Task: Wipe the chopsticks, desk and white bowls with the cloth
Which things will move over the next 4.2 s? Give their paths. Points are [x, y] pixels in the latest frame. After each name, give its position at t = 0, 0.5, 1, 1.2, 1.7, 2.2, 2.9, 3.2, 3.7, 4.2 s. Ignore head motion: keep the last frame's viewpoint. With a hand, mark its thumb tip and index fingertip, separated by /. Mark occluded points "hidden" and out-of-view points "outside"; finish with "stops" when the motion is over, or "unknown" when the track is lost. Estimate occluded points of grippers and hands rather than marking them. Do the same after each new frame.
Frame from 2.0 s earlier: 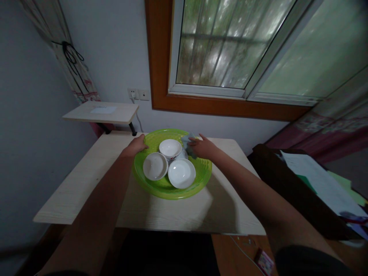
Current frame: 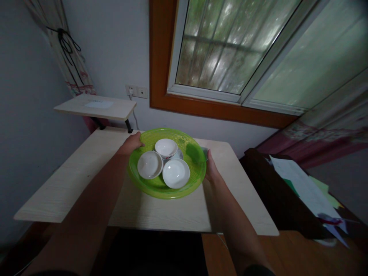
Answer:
small grey cloth: [198, 153] [201, 157] [195, 148] [196, 150] [204, 163] [195, 147] [199, 164] [198, 154] [194, 148] [201, 162]
right hand: [206, 147]/[187, 151] [212, 153]/[196, 153] [206, 143]/[191, 147] [207, 146]/[192, 149] [214, 160]/[203, 160] [207, 141]/[190, 144] [209, 157]/[195, 160] [209, 149]/[194, 153] [202, 145]/[188, 146] [217, 157]/[201, 157]

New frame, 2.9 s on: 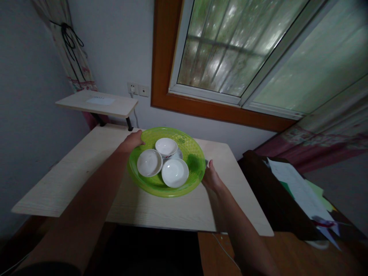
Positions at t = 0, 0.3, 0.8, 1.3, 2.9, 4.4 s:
small grey cloth: [198, 163] [197, 154] [193, 148] [201, 161] [200, 161] [195, 147]
left hand: [144, 145]/[143, 137] [144, 145]/[143, 137] [144, 145]/[142, 137] [144, 145]/[142, 137] [143, 145]/[142, 137] [158, 137]/[161, 128]
right hand: [208, 157]/[194, 160] [208, 149]/[194, 153] [202, 145]/[187, 146] [216, 157]/[200, 157] [204, 159]/[201, 157] [199, 149]/[193, 147]

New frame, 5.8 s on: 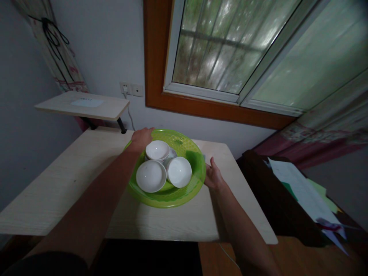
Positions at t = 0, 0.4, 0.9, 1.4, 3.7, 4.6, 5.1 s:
small grey cloth: [197, 161] [196, 155] [186, 147] [191, 153] [188, 147] [189, 155] [199, 162]
right hand: [209, 156]/[194, 160] [208, 151]/[194, 153] [196, 138]/[182, 142] [203, 148]/[189, 150] [204, 144]/[191, 145] [203, 147]/[189, 149] [213, 160]/[200, 160]

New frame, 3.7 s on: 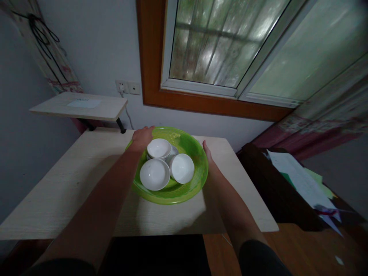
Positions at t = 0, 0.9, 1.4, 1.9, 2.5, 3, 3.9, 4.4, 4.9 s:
small grey cloth: [189, 143] [191, 152] [200, 157] [188, 144] [192, 152] [200, 158] [191, 145] [199, 155] [198, 153]
right hand: [205, 140]/[192, 141] [204, 143]/[190, 145] [214, 155]/[201, 156] [206, 139]/[190, 140] [205, 145]/[192, 147] [214, 156]/[201, 156] [207, 142]/[190, 144] [212, 155]/[198, 156] [212, 152]/[198, 153]

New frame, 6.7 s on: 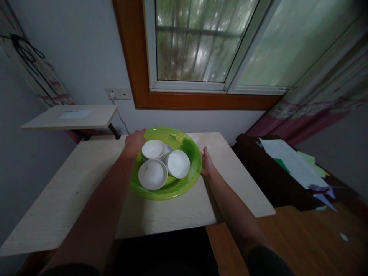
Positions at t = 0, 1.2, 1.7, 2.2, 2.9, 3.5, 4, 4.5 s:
small grey cloth: [191, 150] [195, 155] [183, 142] [190, 147] [193, 149] [188, 148] [192, 152] [192, 155]
right hand: [203, 144]/[189, 147] [209, 152]/[196, 153] [200, 137]/[186, 138] [202, 142]/[190, 145] [205, 144]/[192, 146] [196, 141]/[186, 144] [194, 148]/[190, 147] [193, 149]/[190, 148]

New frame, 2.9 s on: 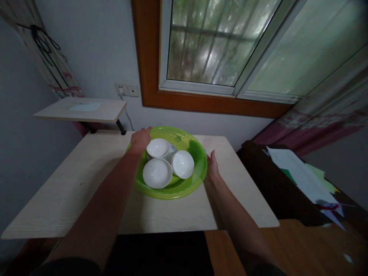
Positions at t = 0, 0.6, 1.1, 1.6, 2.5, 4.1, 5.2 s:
green plastic basin: [168, 163] [168, 162] [168, 162] [161, 161] [154, 159] [149, 160] [151, 162]
small grey cloth: [198, 152] [193, 150] [197, 154] [197, 157] [197, 158] [182, 141] [184, 141]
left hand: [149, 136]/[150, 128] [148, 137]/[149, 128] [148, 138]/[148, 129] [144, 137]/[145, 128] [131, 146]/[125, 140] stops
right hand: [211, 147]/[198, 149] [202, 144]/[192, 145] [199, 150]/[196, 149] [198, 152]/[195, 150] [200, 151]/[196, 151] [182, 134]/[179, 134] [187, 136]/[182, 134]

